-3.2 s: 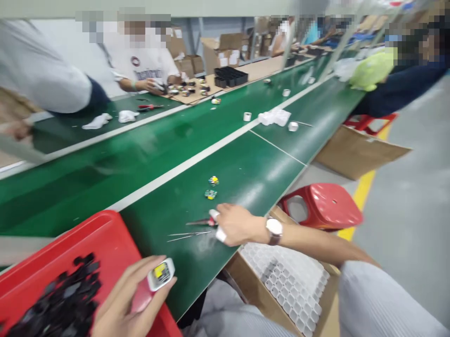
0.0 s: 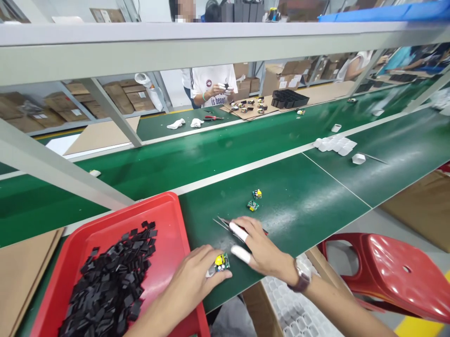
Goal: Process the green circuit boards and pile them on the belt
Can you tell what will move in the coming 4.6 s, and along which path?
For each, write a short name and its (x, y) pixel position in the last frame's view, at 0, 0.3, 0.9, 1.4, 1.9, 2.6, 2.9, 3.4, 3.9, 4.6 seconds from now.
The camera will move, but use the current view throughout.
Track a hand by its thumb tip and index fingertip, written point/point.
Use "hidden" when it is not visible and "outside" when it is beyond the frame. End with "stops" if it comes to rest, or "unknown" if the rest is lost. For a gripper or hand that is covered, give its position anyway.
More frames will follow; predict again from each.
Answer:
white plastic charger housing: (212, 269) (222, 265) (225, 267) (226, 267) (229, 268) (233, 273) (225, 266) (228, 271) (231, 271) (234, 264)
green circuit board with yellow transformer: (221, 262) (233, 260) (237, 268) (235, 265) (240, 266) (244, 271) (246, 272) (240, 270) (238, 270) (233, 262)
left hand: (227, 273)/(225, 260) (229, 278)/(232, 255) (222, 274)/(227, 251) (223, 272)/(228, 250) (228, 273)/(233, 252) (228, 276)/(235, 257) (223, 271)/(223, 243) (224, 274)/(226, 247) (230, 278)/(232, 251) (234, 272)/(239, 271)
right hand: (234, 252)/(229, 228) (245, 275)/(235, 258) (250, 281)/(238, 267) (249, 280)/(236, 264) (251, 280)/(241, 264) (255, 283)/(243, 268) (256, 285)/(244, 270) (250, 284)/(238, 268) (246, 286)/(237, 250) (261, 247)/(258, 230)

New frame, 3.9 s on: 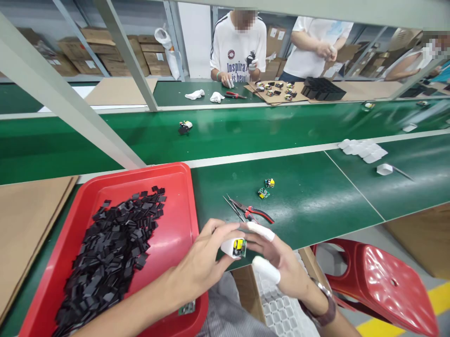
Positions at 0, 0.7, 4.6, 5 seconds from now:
white plastic charger housing: (231, 246) (247, 236) (280, 125) (280, 125)
green circuit board with yellow transformer: (239, 246) (246, 234) (280, 123) (280, 123)
white plastic charger housing: hidden hidden (344, 122) (313, 107)
left hand: (233, 251)/(242, 228) (237, 247)/(243, 248) unknown
right hand: (252, 262)/(247, 228) (267, 231)/(266, 215) (330, 121)/(329, 123) (312, 117)/(303, 116)

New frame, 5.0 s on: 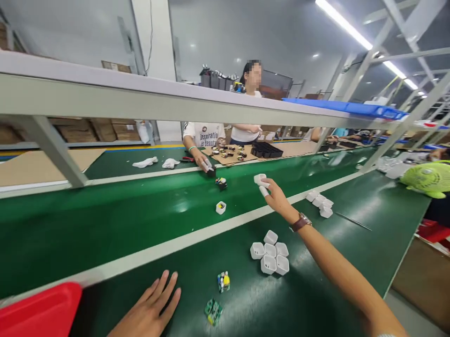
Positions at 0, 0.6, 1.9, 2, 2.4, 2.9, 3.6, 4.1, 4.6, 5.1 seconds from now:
left hand: outside/(182, 283) outside unknown
right hand: (261, 188)/(254, 187) outside/(213, 324) unknown

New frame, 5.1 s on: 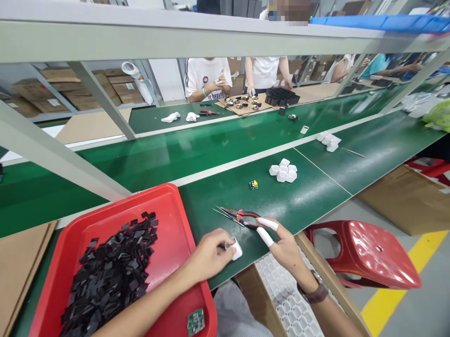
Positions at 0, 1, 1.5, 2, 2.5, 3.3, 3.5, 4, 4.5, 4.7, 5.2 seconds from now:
white plastic charger housing: (235, 249) (178, 161) stops
white plastic charger housing: hidden (234, 205) (207, 230) (209, 242) (208, 246) (214, 249) (215, 253) (225, 257) (230, 236) (233, 232) (198, 175)
green circuit board with yellow transformer: (253, 184) (253, 184) (247, 191) (229, 237) (223, 241) (226, 244) (228, 247) (227, 254) (228, 236) (218, 216) (197, 174)
left hand: (234, 246)/(235, 249) (226, 215)/(229, 194) (211, 233)/(209, 209) (210, 245)/(211, 221) (210, 248)/(215, 226) (218, 251)/(223, 230) (221, 256)/(227, 236) (226, 258)/(235, 248) (233, 246)/(238, 248) (230, 226)/(234, 229) (203, 178)/(199, 176)
right hand: (261, 230)/(258, 221) (242, 213)/(236, 211) (243, 196)/(243, 187) (241, 245)/(233, 230) (238, 248)/(227, 235) (239, 250)/(231, 235) (238, 257)/(230, 243) (232, 257)/(229, 232) (250, 228)/(247, 211) stops

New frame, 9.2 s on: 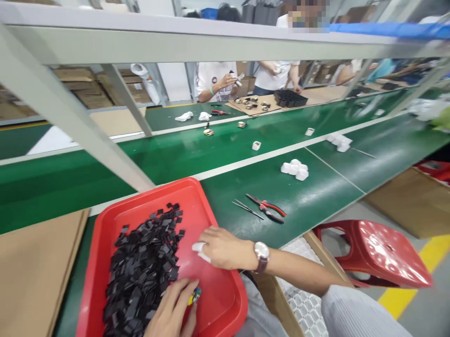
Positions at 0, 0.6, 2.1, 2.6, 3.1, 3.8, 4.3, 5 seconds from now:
green circuit board with yellow transformer: (194, 296) (191, 287) (176, 304) (180, 304) (184, 302) (198, 313) (187, 307) (217, 281)
small black plastic piece: hidden (206, 273) (177, 298) (182, 296) (186, 295) (201, 303) (191, 299) (221, 277)
left hand: (189, 303)/(199, 283) (190, 301)/(187, 275) (182, 318)/(179, 291) (184, 321)/(177, 295) (189, 317)/(183, 294) (199, 322)/(199, 294) (186, 319)/(183, 291) (204, 285)/(223, 265)
right hand: (200, 255)/(199, 254) (207, 277)/(208, 269) (187, 308)/(171, 308) (191, 303)/(183, 311) (194, 303)/(185, 308) (198, 309)/(202, 294) (194, 312)/(188, 302) (222, 314)/(209, 258)

